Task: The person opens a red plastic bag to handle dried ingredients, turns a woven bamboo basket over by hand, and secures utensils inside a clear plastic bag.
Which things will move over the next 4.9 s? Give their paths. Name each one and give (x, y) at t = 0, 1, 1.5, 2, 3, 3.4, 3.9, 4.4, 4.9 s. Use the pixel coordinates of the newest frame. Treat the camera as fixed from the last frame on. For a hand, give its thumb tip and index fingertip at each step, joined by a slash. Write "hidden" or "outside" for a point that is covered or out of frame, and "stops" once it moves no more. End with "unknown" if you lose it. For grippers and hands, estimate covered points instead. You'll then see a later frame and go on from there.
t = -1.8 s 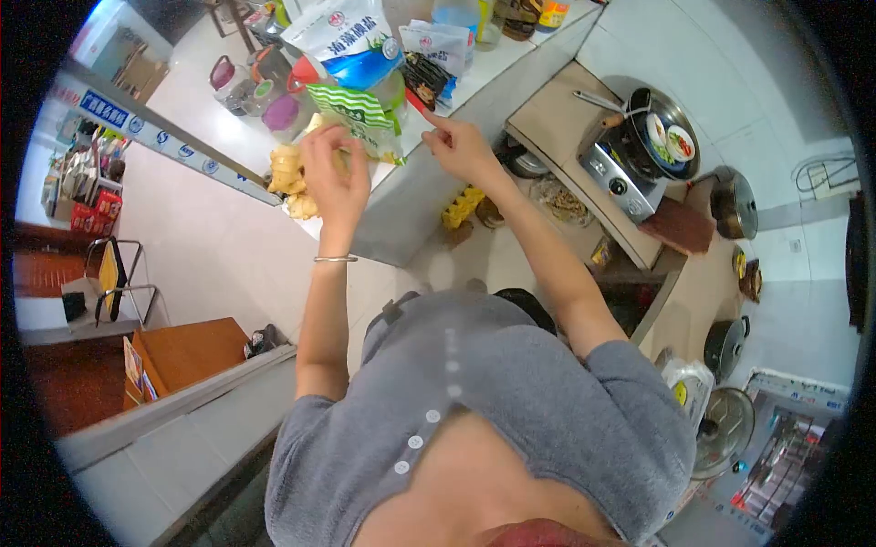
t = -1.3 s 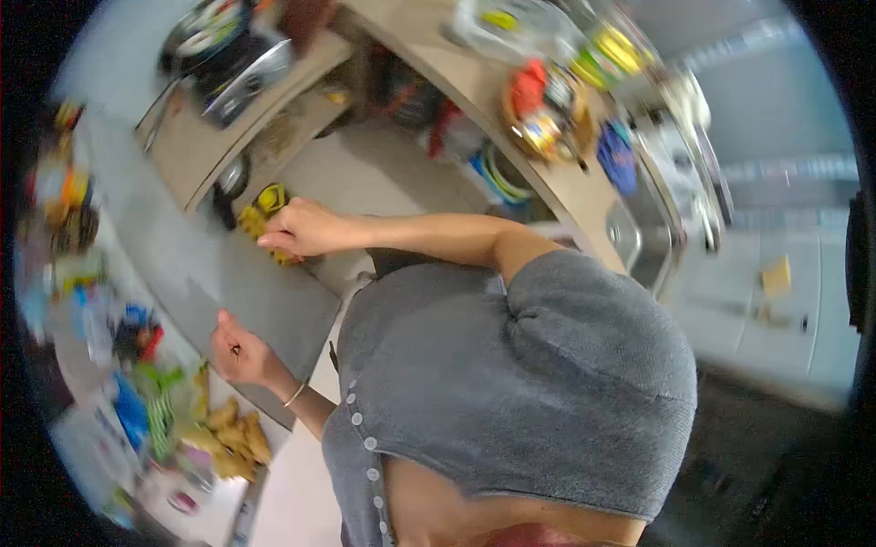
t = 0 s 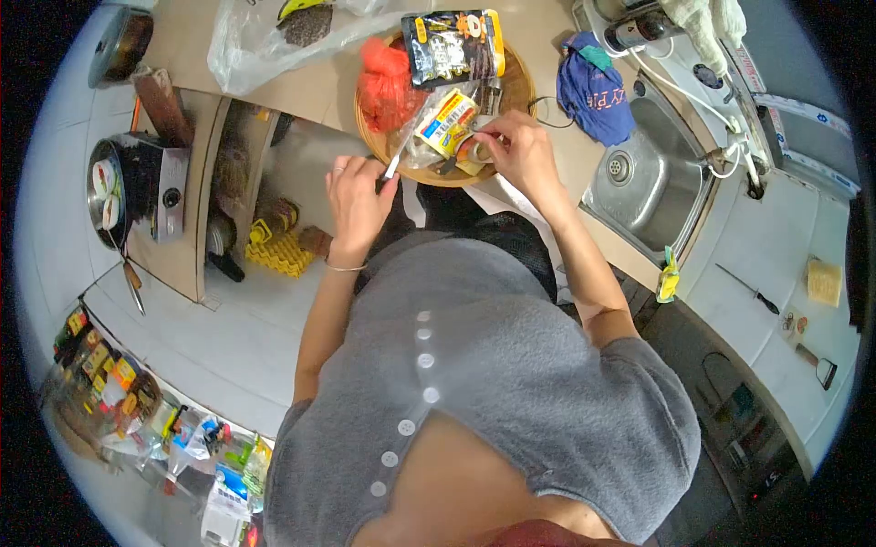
black and yellow snack packet: (453, 48) (554, 28) (515, 19) stops
red plastic bag of round dried pods: (387, 88) (387, 88) (403, 79) (347, 32) (333, 60) (256, 118) (268, 108) (317, 111) (456, 87)
left hand: (396, 177)/(381, 173) (363, 125)/(354, 111) (389, 74)/(383, 47) (293, 6)/outside (240, 57)/(239, 52) (212, 76)/(232, 80) (195, 99)/(239, 81) (242, 63)/(294, 28) (428, 133)/(430, 98)
right hand: (484, 136)/(489, 133) (609, 38)/(611, 37) (498, 54)/(504, 47) (514, 77)/(513, 74) (373, 22)/(366, 18) (269, 91)/(272, 67) (288, 93)/(291, 74) (335, 166)/(345, 114) (499, 84)/(467, 51)

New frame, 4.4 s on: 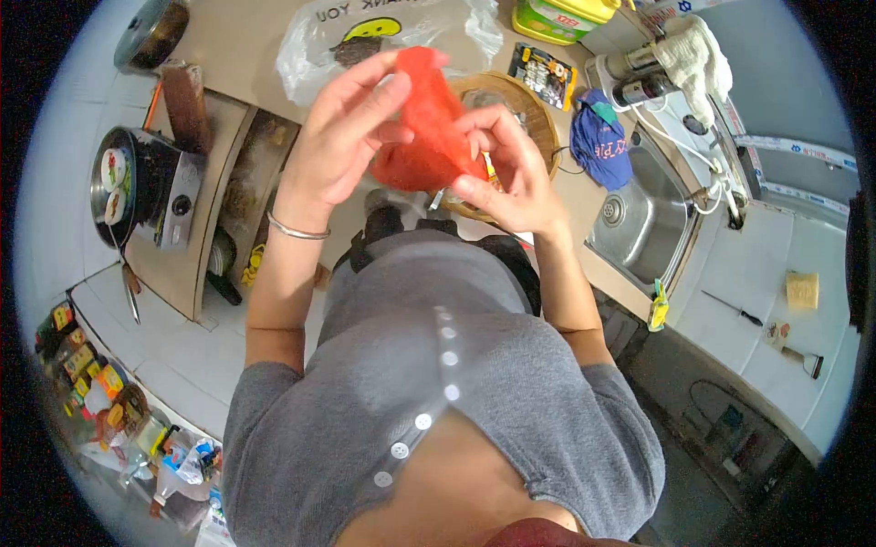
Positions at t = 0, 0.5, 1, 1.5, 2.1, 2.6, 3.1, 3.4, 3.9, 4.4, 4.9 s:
red plastic bag of round dried pods: (427, 134) (541, 137) (509, 181) (512, 186) (518, 176) (485, 178) (492, 180) (492, 185) (502, 190) (511, 189) (512, 183)
red plastic bag of dark dried leaves: hidden hidden (494, 175) (499, 170) (485, 170) (512, 177) (531, 180) (534, 179) (606, 198) (593, 193) (582, 196)
left hand: (396, 71)/(429, 56) (516, 169)/(517, 142) (430, 177)/(450, 140) (432, 214)/(485, 175) (443, 217)/(483, 169) (443, 212)/(477, 171) (446, 210)/(481, 167) (443, 212)/(476, 172) (439, 217)/(464, 185) (440, 215)/(473, 169) (445, 201)/(460, 183)
right hand: (451, 183)/(457, 142) (584, 140)/(560, 112) (564, 205)/(637, 152) (555, 224)/(612, 163) (490, 193)/(501, 182) (519, 192)/(527, 150) (545, 193)/(517, 161) (549, 189)/(514, 170) (627, 221)/(588, 170) (603, 193)/(610, 180) (576, 193)/(589, 182)

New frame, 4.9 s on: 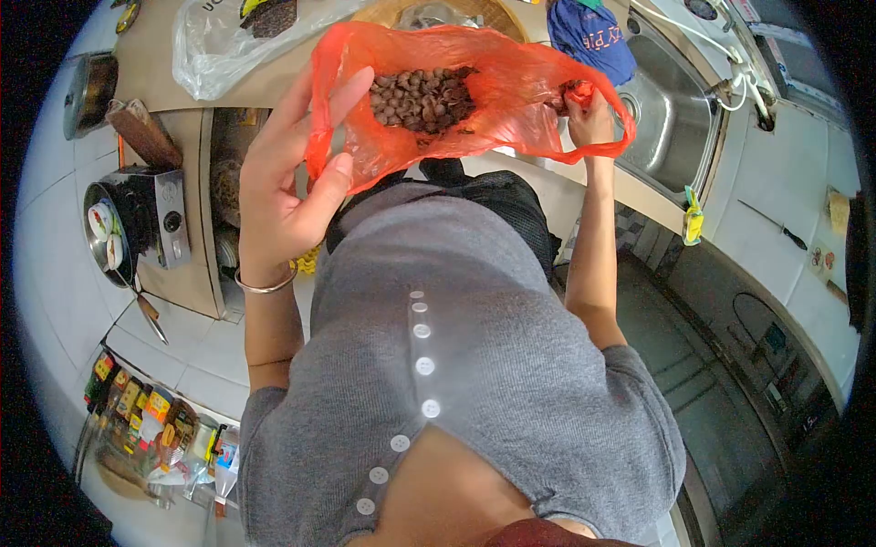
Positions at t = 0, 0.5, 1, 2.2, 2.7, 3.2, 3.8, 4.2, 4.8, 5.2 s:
red plastic bag of round dried pods: (431, 103) (428, 105) (430, 106) (419, 119) (412, 119) (411, 121) (410, 121) (399, 127) stops
red plastic bag of dark dried leaves: (575, 97) (575, 98) (683, 142) (379, 111) (378, 108) (377, 111) (377, 110) (369, 117) stops
handful of round brown dried pods: hidden hidden hidden (432, 81) (454, 91) (454, 91) (452, 91) (446, 90) stops
left hand: (341, 156)/(353, 127) (333, 166)/(348, 110) (334, 172)/(352, 124) (348, 154)/(332, 159) (344, 156)/(361, 80) (342, 156)/(359, 84) (343, 152)/(361, 79) (347, 151)/(352, 84) (349, 155)/(348, 145) (342, 155)/(345, 126)
right hand: (567, 95)/(581, 79) (573, 98)/(591, 81) (667, 164)/(705, 114) (425, 93)/(413, 67) (468, 60)/(414, 58) (478, 58)/(414, 52) (473, 56)/(412, 51) (466, 56)/(405, 54) stops

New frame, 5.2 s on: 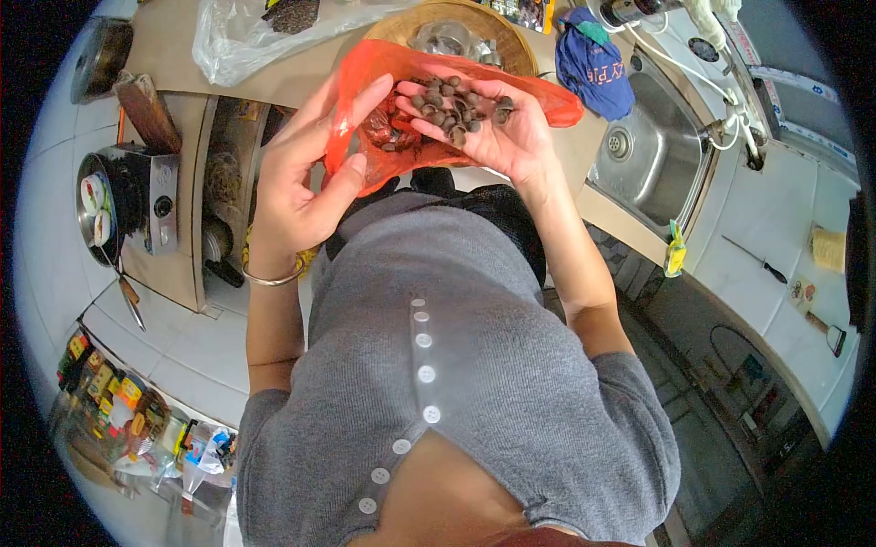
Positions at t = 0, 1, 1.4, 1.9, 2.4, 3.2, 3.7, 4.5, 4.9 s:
red plastic bag of round dried pods: (418, 142) (399, 193) (386, 192) (375, 197) (367, 105) (425, 104) (428, 107) (436, 97) (437, 99)
red plastic bag of dark dried leaves: (389, 127) hidden hidden hidden hidden (394, 86) (400, 86) (403, 65) (407, 66)
handful of round brown dried pods: (454, 108) hidden hidden hidden hidden (459, 94) (461, 90) (482, 18) (473, 61)
left hand: (362, 158)/(368, 131) (388, 171)/(400, 111) (384, 170)/(390, 116) (395, 153)/(408, 96) (340, 143)/(353, 98) (353, 110)/(390, 51) (366, 112)/(347, 120) (344, 128)/(371, 75) (358, 120)/(371, 66)
right hand: (478, 78)/(426, 69) (345, 60)/(331, 61) (314, 101)/(301, 100) (317, 133)/(303, 126) (441, 70)/(421, 62) (491, 70)/(445, 60) (490, 66)/(448, 59) outside/(411, 46) (565, 54)/(494, 63)

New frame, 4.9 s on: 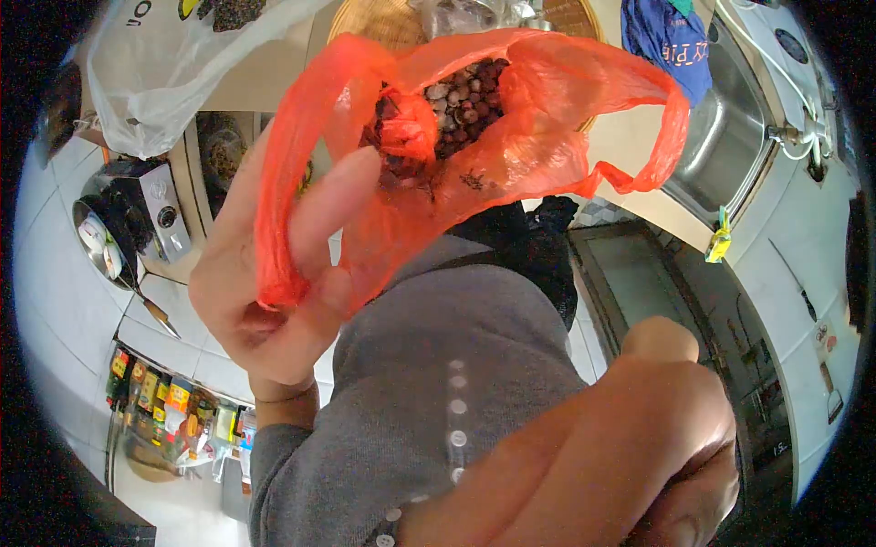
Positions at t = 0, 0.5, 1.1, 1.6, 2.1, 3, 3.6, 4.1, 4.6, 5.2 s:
red plastic bag of round dried pods: (463, 137) (425, 223) (395, 321) (428, 322) (420, 335) (498, 539) stops
red plastic bag of dark dried leaves: (401, 134) (392, 189) (372, 254) (369, 261) (409, 135) (533, 231) (554, 180) (558, 135) (582, 94) outside
handful of round brown dried pods: (545, 247) (517, 145) (491, 166) hidden hidden hidden hidden hidden hidden hidden
left hand: (337, 268)/(332, 161) (329, 275)/(340, 246) (320, 303)/(318, 305) (324, 311)/(308, 325) (298, 289)/(301, 262) (509, 203)/(533, 105) (113, 83)/(152, 50) (541, 186)/(549, 78) (395, 72)/(410, 43) (233, 107)/outside
right hand: (729, 296)/(591, 304) (568, 95)/(473, 78) (551, 113)/(451, 97) (516, 93)/(493, 59) (438, 143)/(467, 83) (585, 208)/(592, 129) (577, 118)/(577, 73) (566, 133)/(624, 101) (713, 140)/(729, 112) (670, 165)/(707, 155)

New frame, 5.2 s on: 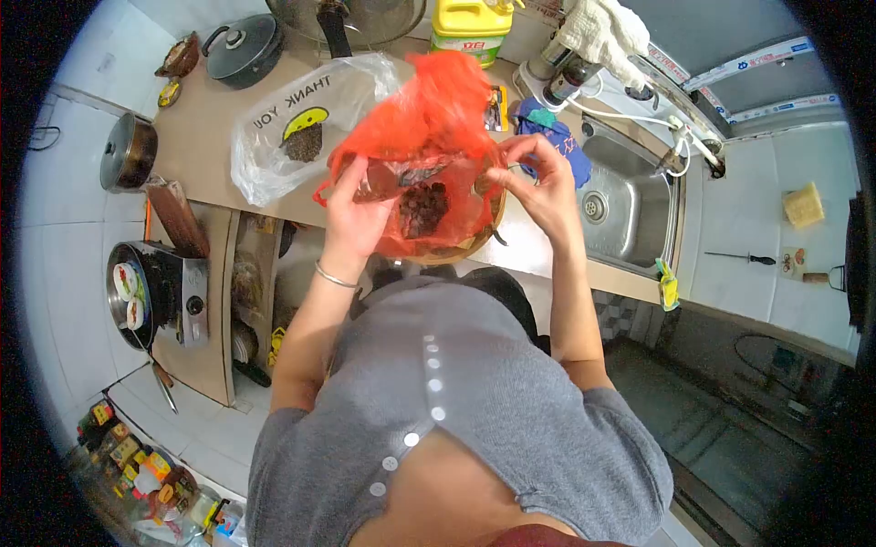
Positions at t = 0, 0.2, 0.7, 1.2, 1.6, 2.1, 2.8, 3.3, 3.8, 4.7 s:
red plastic bag of dark dried leaves: (418, 133) (421, 142) (409, 169) (410, 183) (406, 185) (385, 200) (391, 202) (382, 197) (389, 286) hidden
left hand: (355, 157)/(369, 131) (382, 173)/(369, 142) (380, 185)/(359, 160) (352, 168)/(350, 152) (396, 180)/(410, 156) (354, 170)/(389, 146) (337, 177)/(378, 145) (350, 183)/(381, 153) unknown
right hand: (493, 172)/(506, 161) (528, 139)/(534, 121) (470, 183)/(496, 166) (463, 211)/(453, 191) (422, 236)/(376, 187) (425, 239)/(397, 142) (431, 244)/(445, 144) (448, 237)/(428, 230) (455, 339)/(476, 340) (465, 250)/(447, 232)

